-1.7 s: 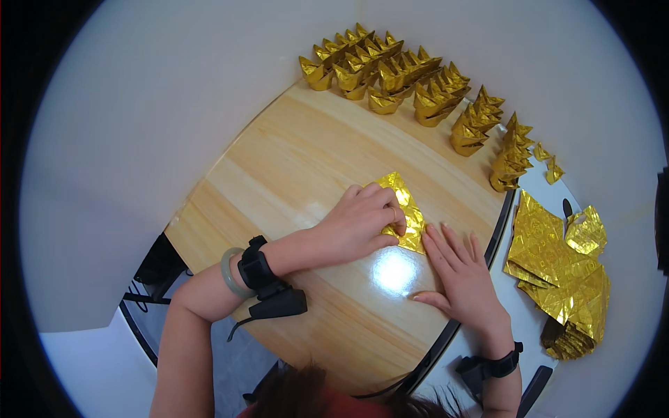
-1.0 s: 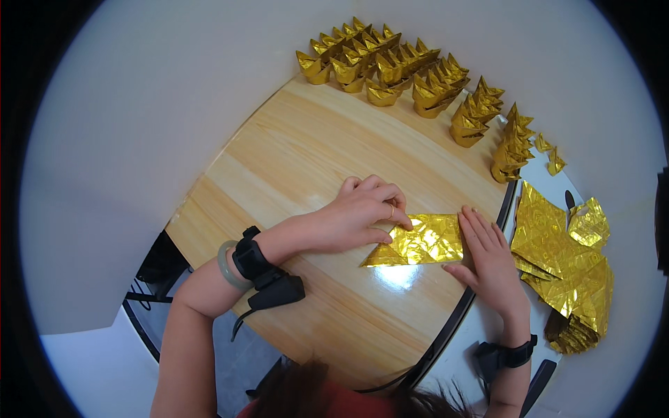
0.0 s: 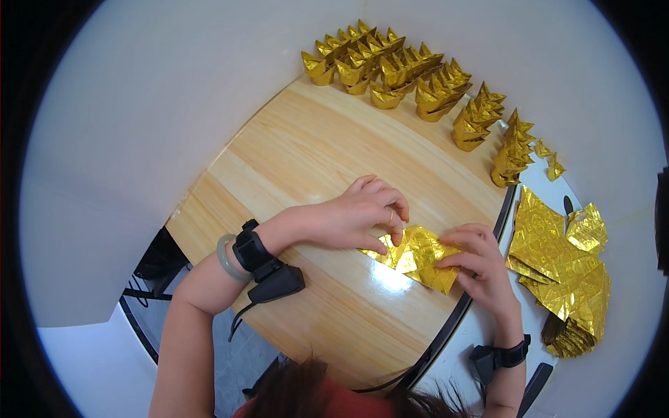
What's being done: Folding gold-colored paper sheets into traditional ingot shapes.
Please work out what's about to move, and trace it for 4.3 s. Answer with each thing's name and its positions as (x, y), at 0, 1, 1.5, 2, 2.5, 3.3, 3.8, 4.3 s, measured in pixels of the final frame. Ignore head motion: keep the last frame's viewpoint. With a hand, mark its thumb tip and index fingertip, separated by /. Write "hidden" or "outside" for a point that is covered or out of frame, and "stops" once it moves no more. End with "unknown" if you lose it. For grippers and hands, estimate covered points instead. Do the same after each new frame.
gold foil paper sheet (ingot): (418, 256) (425, 239) (414, 233) (423, 235) (421, 236) (417, 243) stops
left hand: (382, 251)/(392, 243) (394, 244)/(399, 232) (388, 246)/(413, 226) (389, 246)/(416, 219) unknown
right hand: (460, 268)/(445, 255) (457, 253)/(456, 244) (404, 294)/(428, 227) (443, 268)/(485, 214) (420, 284)/(458, 222) (423, 271)/(433, 245) (435, 258)/(438, 244) (431, 250)/(435, 235)

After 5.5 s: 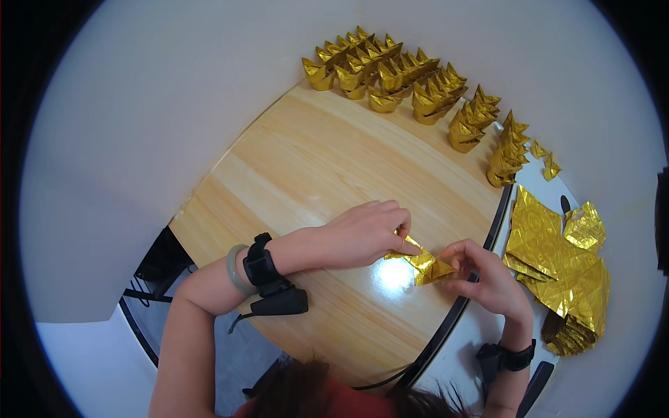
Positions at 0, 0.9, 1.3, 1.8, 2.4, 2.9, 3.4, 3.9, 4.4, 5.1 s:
gold foil paper sheet (ingot): (420, 263) (407, 256) (408, 251) (408, 254) (425, 258) (413, 256) (418, 257) (407, 255) stops
left hand: (393, 247)/(419, 253) (402, 244)/(400, 239) (400, 266)/(405, 242) (403, 252)/(405, 241) (414, 260)/(423, 248) (391, 249)/(400, 249) (393, 253)/(403, 245) (393, 253)/(401, 244) (392, 252)/(402, 241) (394, 248)/(411, 236)
right hand: (443, 287)/(445, 257) (420, 269)/(421, 251) (431, 270)/(427, 261) (420, 268)/(433, 247) (421, 271)/(443, 243) (442, 268)/(429, 258) (445, 276)/(446, 241) (425, 270)/(423, 256) (433, 271)/(427, 255) (422, 265)/(431, 254)

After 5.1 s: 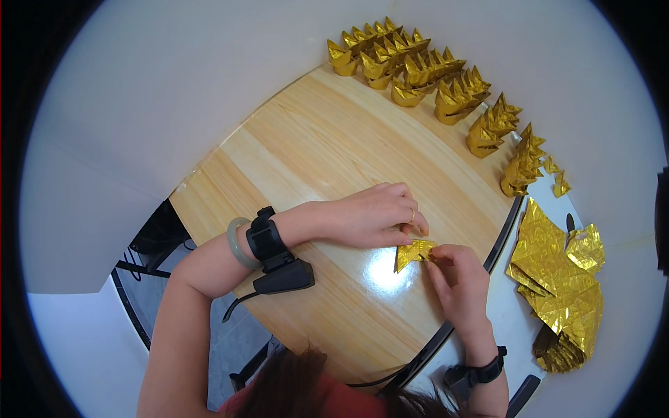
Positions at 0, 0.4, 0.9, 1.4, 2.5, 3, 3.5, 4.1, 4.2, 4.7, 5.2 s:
gold foil paper sheet (ingot): (414, 253) (413, 252) (416, 248) (425, 248) (436, 247) (434, 243) (435, 243) (438, 255) (438, 255) (443, 253) (444, 250)
left hand: (401, 244)/(420, 234) (407, 249)/(416, 240) (413, 247)/(417, 227) (423, 250)/(424, 240) (421, 237)/(425, 233) (423, 231)/(426, 227) (426, 227)/(432, 223) (428, 232)/(433, 234) (428, 232)/(434, 233) (433, 232)/(439, 227) (433, 233)/(443, 225)
right hand: (428, 265)/(438, 255) (426, 260)/(444, 246) (419, 260)/(442, 238) (440, 247)/(432, 252) (443, 246)/(441, 243) (460, 238)/(445, 234) (451, 247)/(435, 231) (452, 246)/(437, 248) (453, 246)/(440, 249) (459, 244)/(448, 247) (461, 244)/(442, 238)

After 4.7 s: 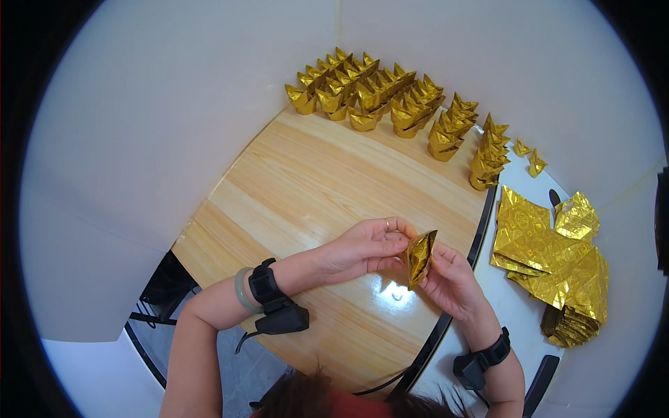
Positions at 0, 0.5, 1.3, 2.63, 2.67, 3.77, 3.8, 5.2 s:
gold foil paper sheet (ingot): (419, 258) (418, 256) (409, 258) (399, 258) (399, 259) (344, 106) (344, 105) (338, 100)
left hand: (404, 241)/(411, 236) (403, 243)/(413, 233) (406, 254)/(415, 242) (377, 254)/(399, 249) (377, 255)/(399, 250) (330, 109)/(329, 103) (331, 108)/(332, 103) (329, 95)/(334, 94)
right hand: (433, 247)/(423, 252) (434, 247)/(416, 245) (423, 247)/(412, 241) (424, 276)/(422, 256) (423, 276)/(422, 255) (431, 252)/(433, 226) (431, 253)/(432, 227) (372, 137)/(371, 124)

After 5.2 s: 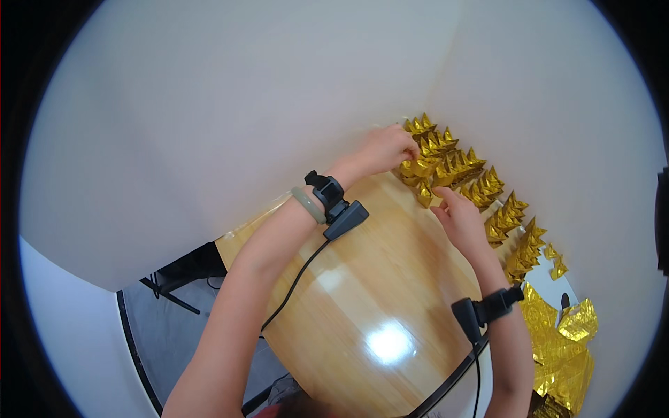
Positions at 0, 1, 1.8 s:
gold foil paper sheet (ingot): (416, 167) (435, 190) (437, 189)
left hand: (409, 160)/(414, 160) (419, 180)/(425, 181) (422, 181)/(434, 173)
right hand: (435, 212)/(437, 199) (448, 209)/(446, 204) (446, 203)/(451, 201)

